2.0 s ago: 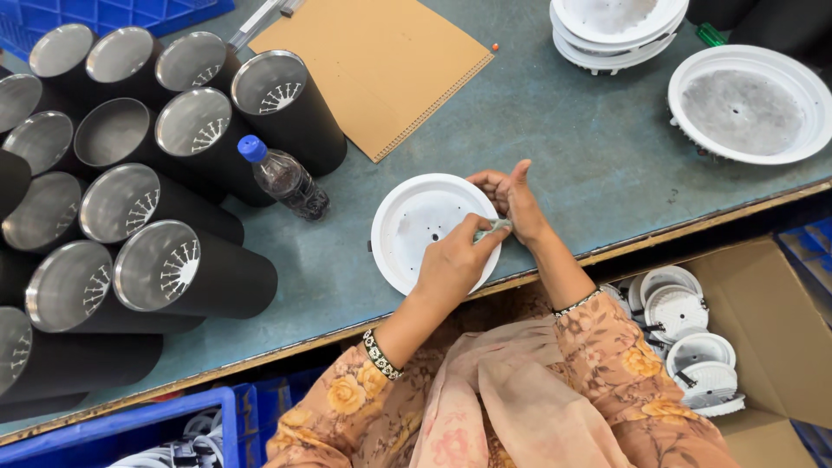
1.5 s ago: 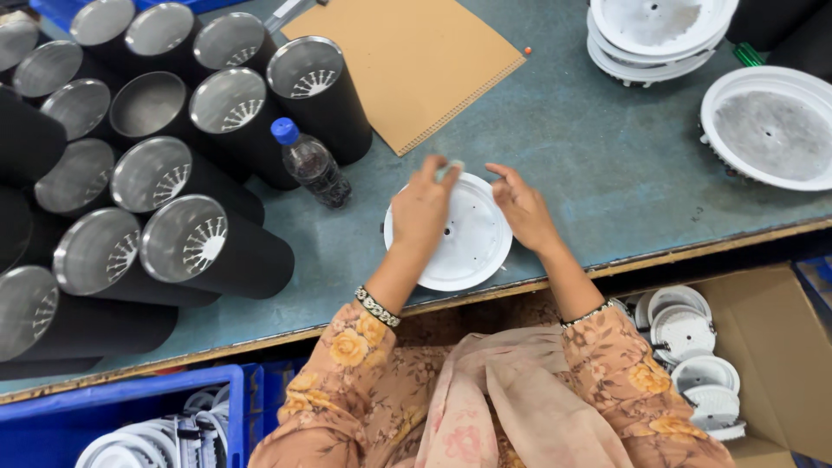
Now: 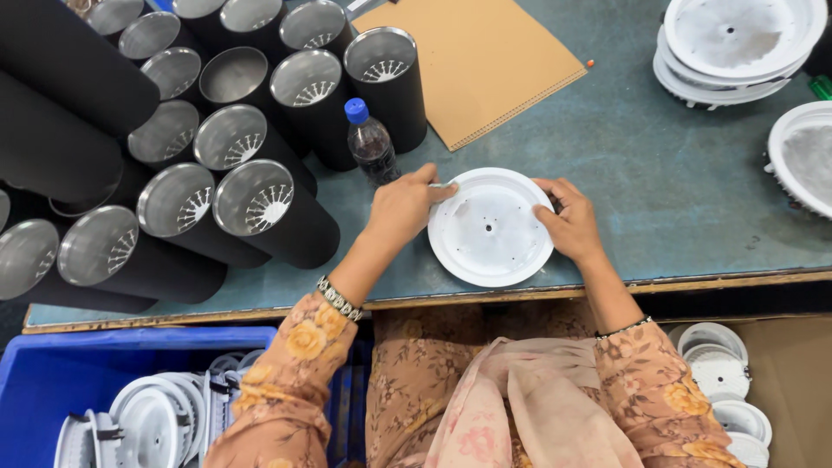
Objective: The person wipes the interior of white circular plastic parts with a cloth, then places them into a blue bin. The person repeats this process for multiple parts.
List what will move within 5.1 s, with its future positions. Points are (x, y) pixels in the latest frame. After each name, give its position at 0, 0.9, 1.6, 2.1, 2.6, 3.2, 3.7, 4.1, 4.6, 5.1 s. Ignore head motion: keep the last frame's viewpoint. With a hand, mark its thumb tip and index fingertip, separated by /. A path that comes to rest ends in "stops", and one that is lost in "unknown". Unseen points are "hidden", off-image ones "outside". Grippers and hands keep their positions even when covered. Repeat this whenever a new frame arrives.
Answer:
white round plastic housing: (490, 227) (488, 207) (484, 199) (484, 200) (483, 199) (486, 198) (493, 205) stops
pale green cloth: (439, 187) (420, 225) (495, 255) (532, 212) (529, 208) (500, 246) (545, 192) (494, 257) (534, 191) (515, 244)
left hand: (435, 195)/(456, 189) (416, 236)/(439, 212) (482, 271)/(517, 247) (522, 228)/(553, 212) (522, 225)/(551, 200) (482, 265)/(520, 244) (526, 215)/(562, 192) (474, 273)/(512, 257) (510, 208)/(552, 193) (488, 250)/(536, 249)
right hand: (534, 208)/(530, 185) (535, 196)/(530, 177) (530, 182)/(523, 171) (559, 167)/(521, 172) (537, 172)/(525, 171) (550, 167)/(527, 171) (580, 169)/(536, 176) (539, 183)/(531, 179) (564, 165)/(524, 176) (575, 166)/(523, 182)

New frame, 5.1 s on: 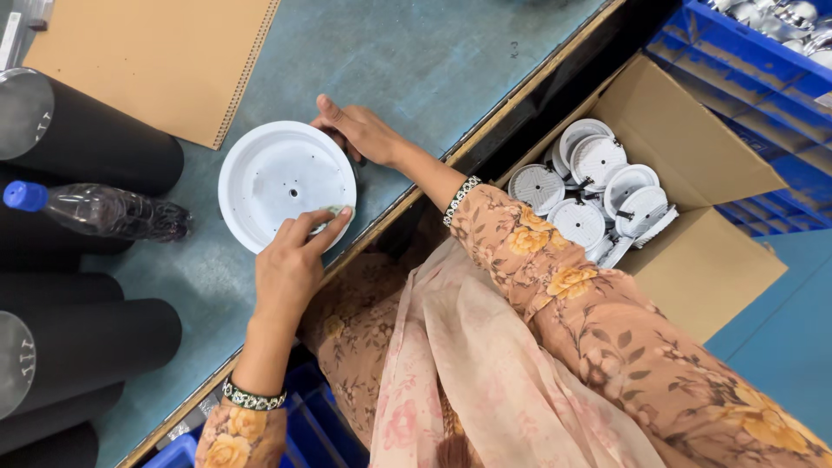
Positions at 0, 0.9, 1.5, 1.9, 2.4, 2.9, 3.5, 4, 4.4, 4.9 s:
white round plastic housing: (287, 190) (286, 195) (288, 202) (290, 193) (289, 192) (290, 190) (285, 197) (290, 191) (296, 195) (301, 203)
pale green cloth: (330, 216) (289, 138) (222, 276) (212, 169) (323, 155) (317, 242) (331, 205) (332, 229) (343, 216) (231, 286)
left hand: (311, 239)/(351, 208) (288, 163)/(291, 119) (230, 297)/(222, 248) (229, 190)/(213, 148) (332, 177)/(333, 137) (322, 258)/(342, 224) (337, 225)/(346, 191) (333, 253)/(338, 210) (345, 246)/(351, 200) (243, 313)/(237, 266)
right hand: (327, 100)/(309, 139) (317, 168)/(301, 127) (322, 165)/(299, 133) (327, 158)/(303, 127) (325, 119)/(306, 120) (320, 130)/(307, 130) (315, 144)/(303, 141) (323, 140)/(311, 135) (333, 150)/(319, 140) (331, 161)/(319, 150)

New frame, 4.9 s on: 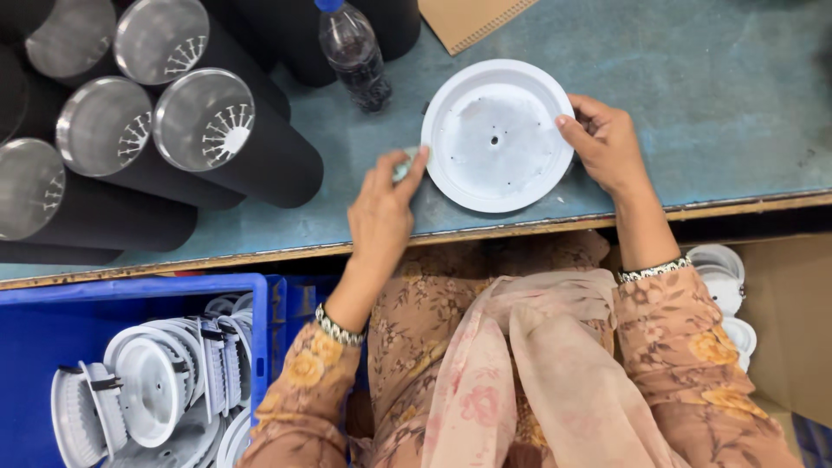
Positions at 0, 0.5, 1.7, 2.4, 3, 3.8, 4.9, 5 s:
white round plastic housing: (497, 137) (503, 161) (504, 162) (498, 155) (489, 159) (500, 168) (501, 181) (504, 182)
pale green cloth: (407, 162) (382, 187) (416, 183) (402, 172) (539, 135) (572, 140) (436, 122) (433, 133)
left hand: (396, 191)/(426, 151) (371, 203)/(389, 171) (442, 174)/(427, 166) (401, 137)/(407, 137) (539, 130)/(552, 113) (564, 140)/(580, 114) (431, 138)/(446, 119) (426, 151)/(445, 131)
right hand: (558, 120)/(551, 103) (557, 129)/(550, 113) (555, 152)/(560, 96) (544, 157)/(560, 79) (546, 152)/(564, 91) (557, 148)/(584, 93) (548, 152)/(564, 107) (550, 152)/(565, 113)

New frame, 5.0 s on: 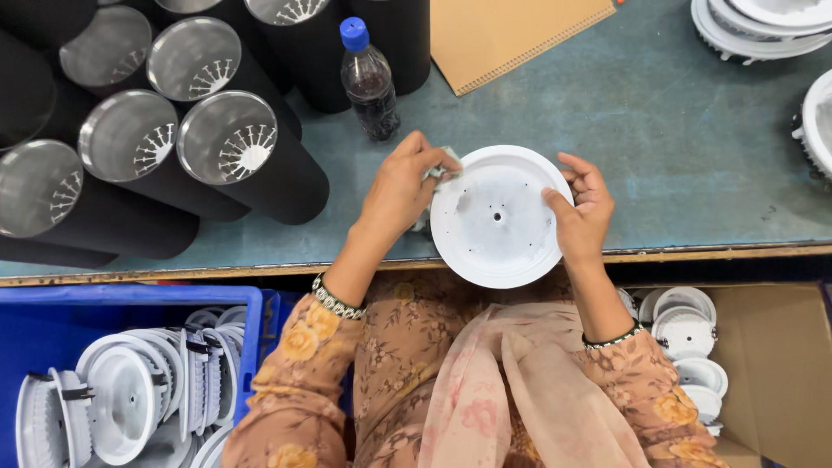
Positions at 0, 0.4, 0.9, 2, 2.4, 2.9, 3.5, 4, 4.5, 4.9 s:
white round plastic housing: (501, 216) (499, 216) (491, 198) (485, 264) (486, 271) (483, 281) (475, 276) (486, 223) (505, 141) (501, 148)
pale green cloth: (442, 166) (435, 235) (389, 276) (429, 337) (432, 334) (430, 345) (408, 347) (419, 295) (429, 204) (430, 210)
left hand: (433, 182)/(454, 165) (423, 248)/(441, 237) (372, 252)/(383, 245) (438, 300)/(442, 295) (439, 302)/(440, 295) (435, 315)/(433, 290) (421, 306)/(429, 318) (416, 267)/(422, 251) (434, 167)/(433, 138) (433, 178)/(429, 148)
right hand: (544, 191)/(560, 158) (543, 191)/(554, 157) (531, 169)/(526, 157) (587, 228)/(543, 214) (578, 250)/(547, 222) (561, 252)/(546, 234) (575, 261)/(539, 229) (581, 214)/(550, 180) (587, 143)/(567, 111) (581, 146)/(563, 115)

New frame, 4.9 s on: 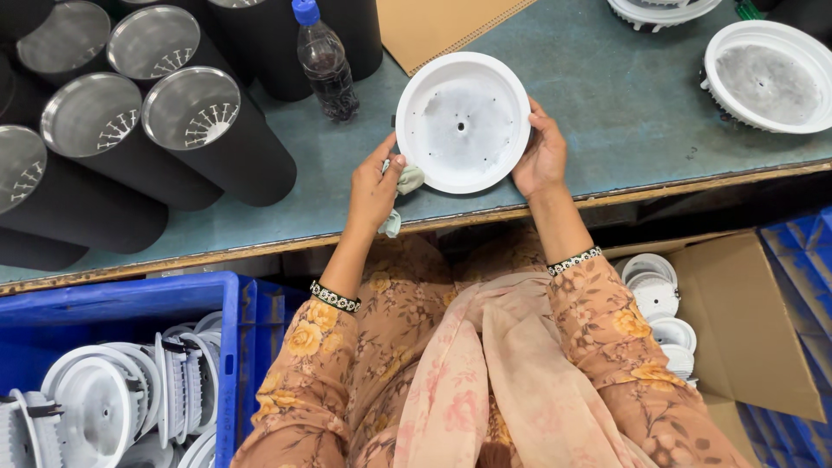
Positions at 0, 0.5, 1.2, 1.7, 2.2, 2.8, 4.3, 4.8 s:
white round plastic housing: (463, 124) (456, 127) (460, 128) (471, 128) (476, 122) (471, 120) (462, 130) (472, 154)
pale green cloth: (403, 189) (397, 190) (396, 193) (394, 196) (396, 193) (407, 183) (507, 174) (535, 138)
left hand: (402, 157)/(396, 130) (396, 157)/(397, 134) (395, 158)/(399, 137) (396, 164)/(402, 137) (397, 160)/(403, 135) (408, 150)/(404, 126) (501, 187)/(514, 165) (525, 153)/(537, 130)
right hand: (534, 115)/(515, 91) (525, 115)/(506, 97) (531, 119)/(514, 97) (542, 115)/(522, 98) (567, 111)/(534, 106) (554, 133)/(528, 107) (528, 112)/(510, 98) (573, 100)/(503, 107)

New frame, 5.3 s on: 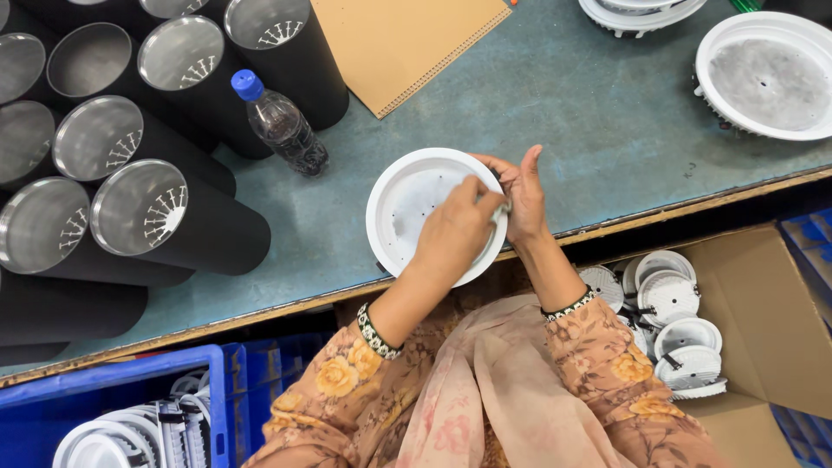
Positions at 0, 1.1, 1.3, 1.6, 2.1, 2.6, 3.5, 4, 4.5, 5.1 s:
white round plastic housing: (437, 217) (437, 234) (432, 245) (439, 233) (547, 77) (537, 31) stops
pale green cloth: (501, 209) (371, 262) (369, 263) (362, 253) (364, 260) (359, 258) (362, 251) (366, 254) (375, 267) (467, 251)
left hand: (489, 224)/(499, 205) (380, 229)/(370, 221) (379, 232)/(368, 223) (351, 215)/(347, 206) (360, 219)/(358, 213) (355, 219)/(343, 212) (366, 213)/(352, 215) (371, 216)/(357, 219) (384, 234)/(371, 234) (484, 220)/(475, 216)
right hand: (543, 148)/(462, 159) (514, 201)/(468, 165) (488, 213)/(457, 178) (471, 191)/(466, 169) (585, 92)/(591, 81) (629, 103)/(661, 82) (549, 358)/(560, 358) (551, 328)/(559, 325) (571, 341)/(577, 335) (591, 363)/(586, 357)

